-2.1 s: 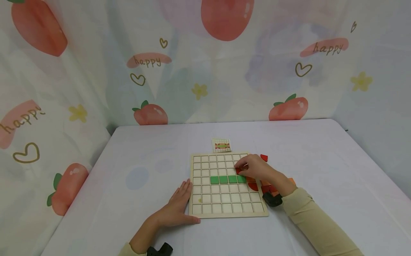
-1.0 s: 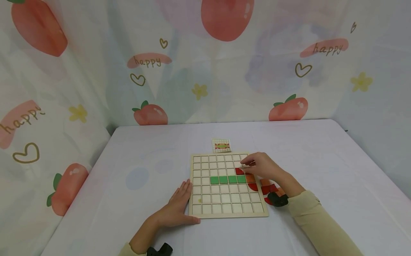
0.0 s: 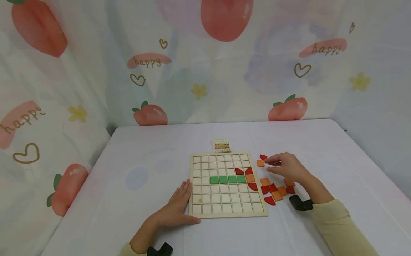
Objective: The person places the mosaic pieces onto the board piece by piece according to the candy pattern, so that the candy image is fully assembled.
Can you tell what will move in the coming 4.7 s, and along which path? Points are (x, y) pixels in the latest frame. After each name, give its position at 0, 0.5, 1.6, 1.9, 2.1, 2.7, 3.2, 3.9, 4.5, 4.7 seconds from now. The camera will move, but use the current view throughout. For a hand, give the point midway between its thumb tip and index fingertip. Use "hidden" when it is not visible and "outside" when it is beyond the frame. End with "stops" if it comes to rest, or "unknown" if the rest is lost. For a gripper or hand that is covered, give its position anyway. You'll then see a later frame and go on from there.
right hand: (271, 166) (276, 172) (270, 188) stops

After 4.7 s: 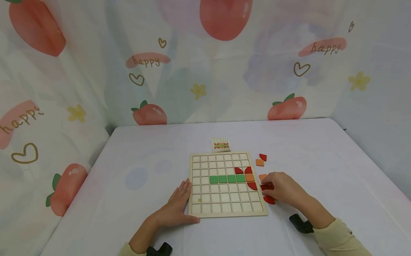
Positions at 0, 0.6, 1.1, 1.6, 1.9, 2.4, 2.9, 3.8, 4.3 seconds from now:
red quarter-circle tile: (265, 187) (266, 187) (265, 185) (260, 186) (257, 186) (253, 186) (248, 185) (244, 187) (243, 186)
right hand: (268, 189) (268, 189) (268, 187) (265, 187) (262, 188) (257, 188) (252, 188) (247, 189) (246, 189)

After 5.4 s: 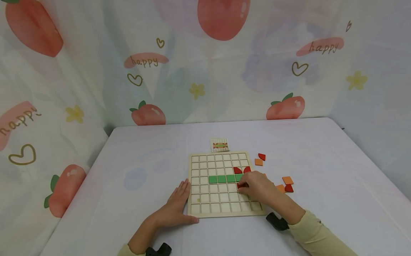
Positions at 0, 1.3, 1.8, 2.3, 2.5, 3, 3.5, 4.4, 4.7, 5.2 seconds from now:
right hand: (245, 189) (244, 189) (244, 191) (245, 189) (247, 187) (247, 188) (247, 187) (256, 176) (261, 168) (264, 164)

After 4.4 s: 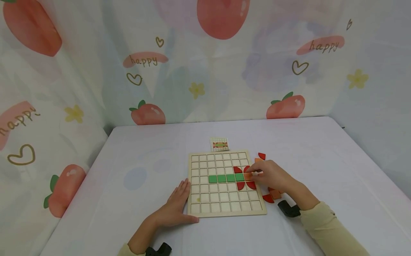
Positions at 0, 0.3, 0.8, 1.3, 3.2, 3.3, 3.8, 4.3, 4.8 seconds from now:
orange square tile: (258, 161) (258, 161) (259, 162) (259, 161) hidden (245, 163) (239, 166) (235, 167) (232, 168)
right hand: (256, 175) (261, 167) (264, 164) (265, 162) unknown

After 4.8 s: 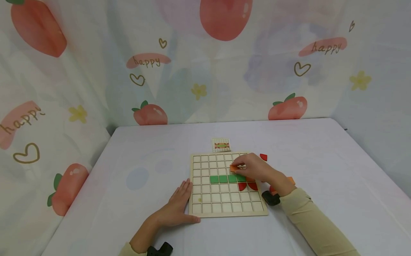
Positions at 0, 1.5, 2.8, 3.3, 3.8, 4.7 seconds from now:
right hand: (239, 170) (236, 173) (242, 171) (252, 171) (262, 172) (270, 178)

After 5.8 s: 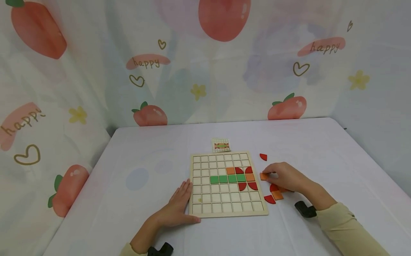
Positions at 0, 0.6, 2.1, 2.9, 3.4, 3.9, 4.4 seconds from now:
orange square tile: (264, 176) (253, 174) (234, 182) (233, 184) stops
right hand: (270, 177) (261, 176) (240, 184) (240, 186) (240, 187) stops

